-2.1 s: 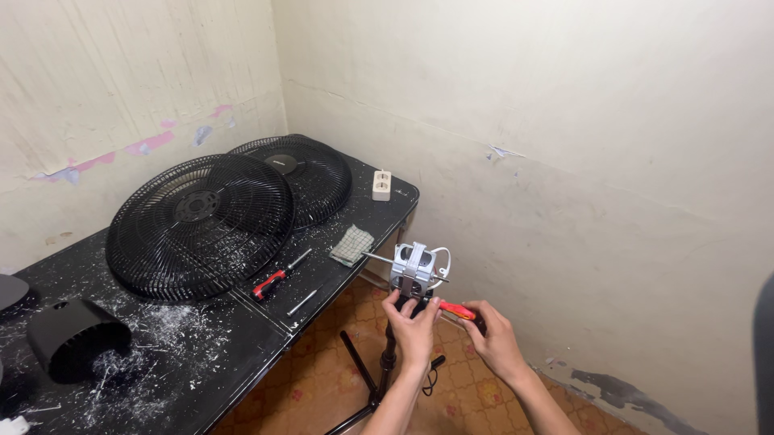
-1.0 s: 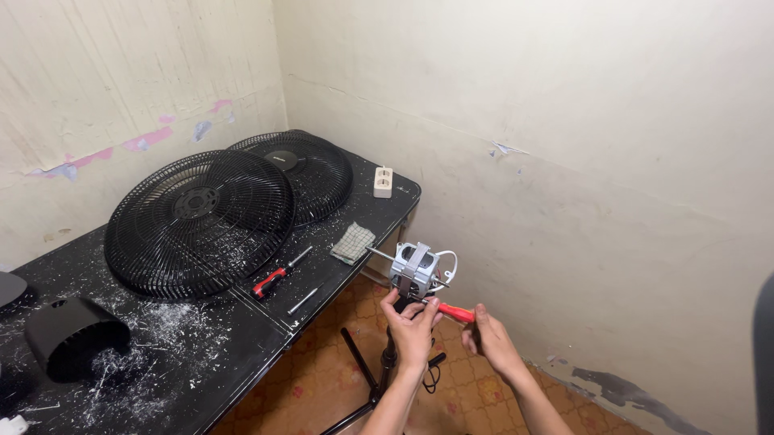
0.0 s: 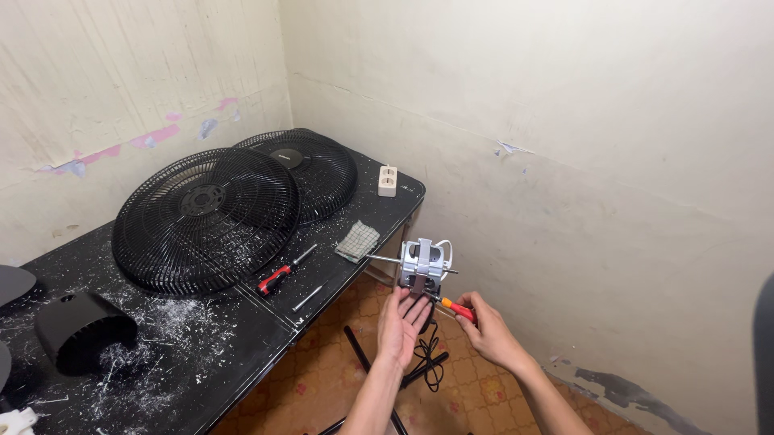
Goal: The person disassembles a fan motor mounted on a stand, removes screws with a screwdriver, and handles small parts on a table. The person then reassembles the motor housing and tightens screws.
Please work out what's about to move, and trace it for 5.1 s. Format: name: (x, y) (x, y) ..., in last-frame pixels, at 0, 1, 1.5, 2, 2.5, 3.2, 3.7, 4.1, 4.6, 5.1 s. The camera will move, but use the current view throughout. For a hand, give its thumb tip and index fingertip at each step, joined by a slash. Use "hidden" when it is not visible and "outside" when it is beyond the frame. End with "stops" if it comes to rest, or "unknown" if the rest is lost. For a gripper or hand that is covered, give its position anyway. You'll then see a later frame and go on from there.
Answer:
red and orange screwdriver: (456, 308) (449, 303) (445, 305) (444, 306) (444, 308) (448, 311) (451, 313) (447, 302) stops
right hand: (460, 315)/(462, 307) (450, 310)/(451, 298) (449, 310)/(454, 306) (445, 312)/(453, 306) (444, 314)/(452, 307) (441, 319)/(439, 300) (433, 309)/(429, 306) (425, 297)/(427, 296) stops

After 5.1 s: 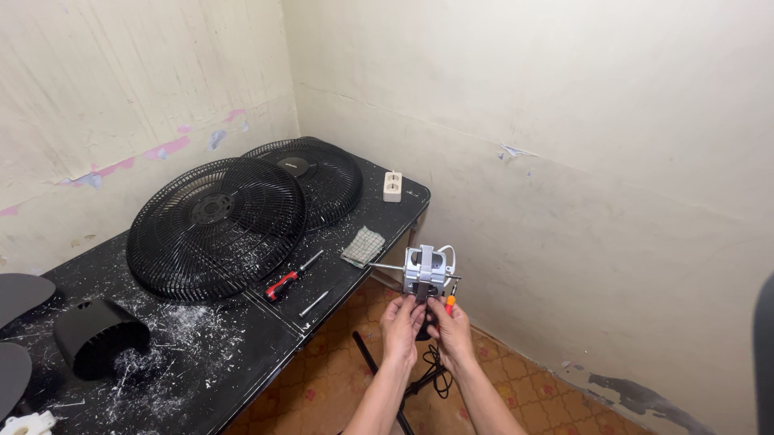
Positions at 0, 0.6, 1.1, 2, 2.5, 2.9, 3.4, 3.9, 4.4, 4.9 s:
red and orange screwdriver: (450, 301) (457, 321) (457, 311) (450, 306) (450, 308) (450, 310) (456, 314) (448, 307) stops
right hand: (434, 298)/(432, 299) (454, 321)/(454, 316) (450, 309)/(450, 303) (446, 313)/(454, 304) (446, 312)/(447, 300) (442, 314)/(445, 301) (438, 308)/(436, 308) (427, 301)/(428, 305) stops

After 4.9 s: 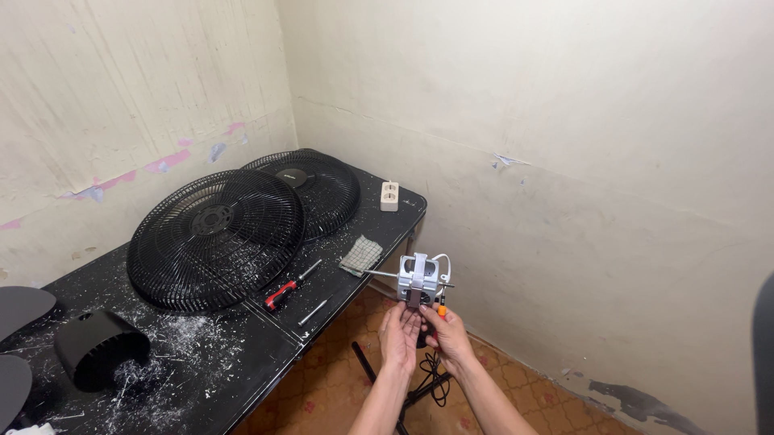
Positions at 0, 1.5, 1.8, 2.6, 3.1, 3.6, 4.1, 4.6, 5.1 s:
red and orange screwdriver: (441, 311) (442, 312) (441, 312) (442, 310) (445, 312) (447, 317) (445, 315) (424, 340) (399, 337)
long silver screw: hidden hidden hidden hidden hidden (425, 309) (421, 312) (402, 336) (320, 352)
small metal nut: hidden hidden hidden hidden hidden hidden (401, 322) (397, 332) (324, 347)
left hand: (399, 304)/(404, 305) (403, 304)/(405, 307) (403, 304)/(404, 306) (403, 304)/(405, 307) (403, 304)/(406, 306) (396, 305)/(407, 303) (394, 301)/(408, 298) (376, 311)/(402, 305) (305, 324)/(328, 316)
right hand: (424, 307)/(424, 310) (425, 308)/(423, 308) (425, 306)/(423, 309) (425, 307)/(423, 309) (431, 306)/(427, 306) (442, 304)/(436, 306) (434, 309)/(430, 312) (413, 339)/(408, 334) (402, 327)/(385, 318)

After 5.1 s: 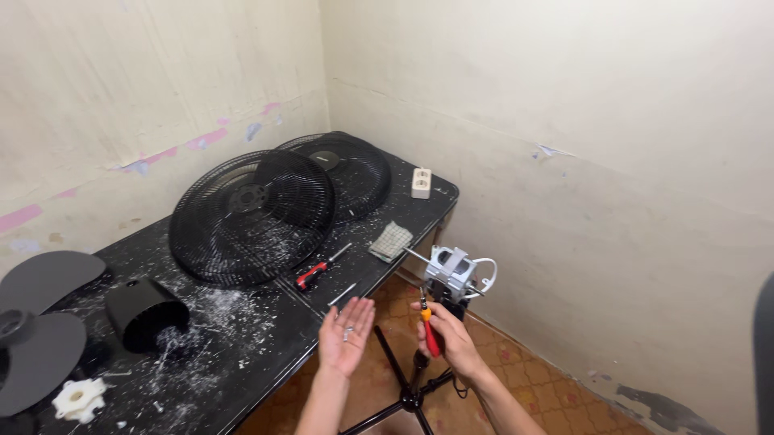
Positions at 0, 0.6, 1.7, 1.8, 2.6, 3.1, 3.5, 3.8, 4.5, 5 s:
red and orange screwdriver: (428, 326) (342, 295) (333, 291) stops
long silver screw: (347, 335) (251, 359) (246, 362) (246, 362) (256, 361) (278, 361) (277, 360) (279, 360) hidden hidden
small metal nut: (351, 330) (256, 354) (247, 355) (247, 355) (256, 356) (263, 361) (276, 359) (276, 359) hidden hidden
left hand: (334, 306)/(356, 300) (237, 332)/(261, 324) (217, 342)/(250, 324) (217, 342)/(250, 325) (204, 359)/(254, 321) (228, 355)/(255, 325) (253, 352)/(270, 322) (251, 348)/(276, 319) (234, 346)/(262, 315) (257, 342)/(271, 322)
right hand: (432, 317)/(415, 307) (350, 296)/(353, 290) (343, 285)/(339, 279) (342, 283)/(338, 274) (251, 370)/(262, 359) (277, 365)/(280, 357) (282, 365)/(282, 355) (285, 366)/(285, 354) (285, 370)/(272, 353) (307, 367)/(287, 352)

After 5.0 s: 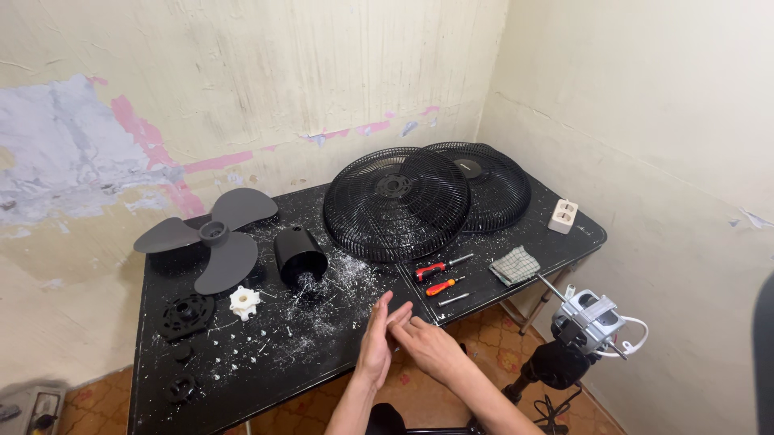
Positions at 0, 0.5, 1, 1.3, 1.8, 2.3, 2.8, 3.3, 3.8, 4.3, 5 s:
long silver screw: hidden hidden hidden (394, 316) (391, 315) (390, 316) (385, 324) (371, 340) (372, 332) (340, 358) (283, 334)
left hand: (376, 303)/(388, 292) (389, 313)/(400, 301) (388, 320)/(395, 315) (384, 315)/(390, 309) (384, 317)/(389, 311) (383, 316)/(391, 310) (354, 305)/(388, 283) (342, 303)/(380, 286) (363, 337)/(375, 326) (340, 362)/(342, 352) (282, 336)/(281, 332)
right hand: (408, 344)/(395, 323) (403, 330)/(402, 314) (406, 327)/(401, 313) (400, 326)/(399, 315) (396, 326)/(399, 316) (393, 325)/(399, 318) (387, 332)/(392, 325) (375, 345)/(378, 339) (377, 338)/(378, 332) (347, 360)/(345, 351) (319, 341)/(317, 336)

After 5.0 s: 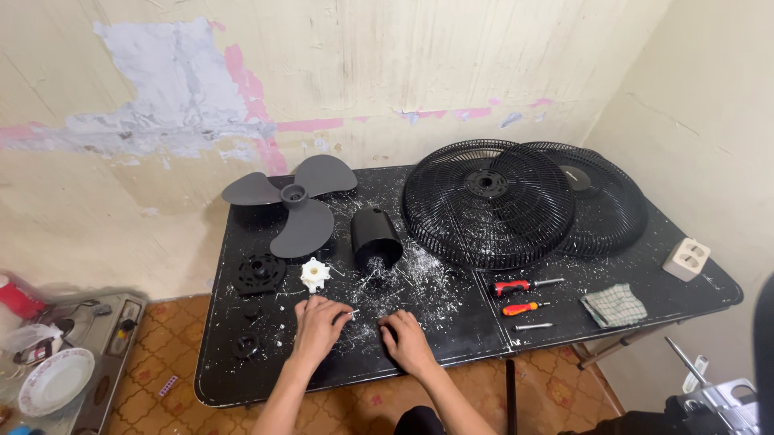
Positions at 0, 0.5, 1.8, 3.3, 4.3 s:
silver fan motor: (728, 408) (728, 408) (728, 408) (699, 378) (699, 388)
left hand: (349, 316)/(348, 310) (351, 313)/(351, 306) (436, 325)/(427, 324) (674, 398)/(656, 321) (504, 305)/(504, 291)
right hand: (384, 329)/(382, 323) (387, 328)/(385, 321) (490, 359)/(494, 354) outside (684, 399)/(703, 357)

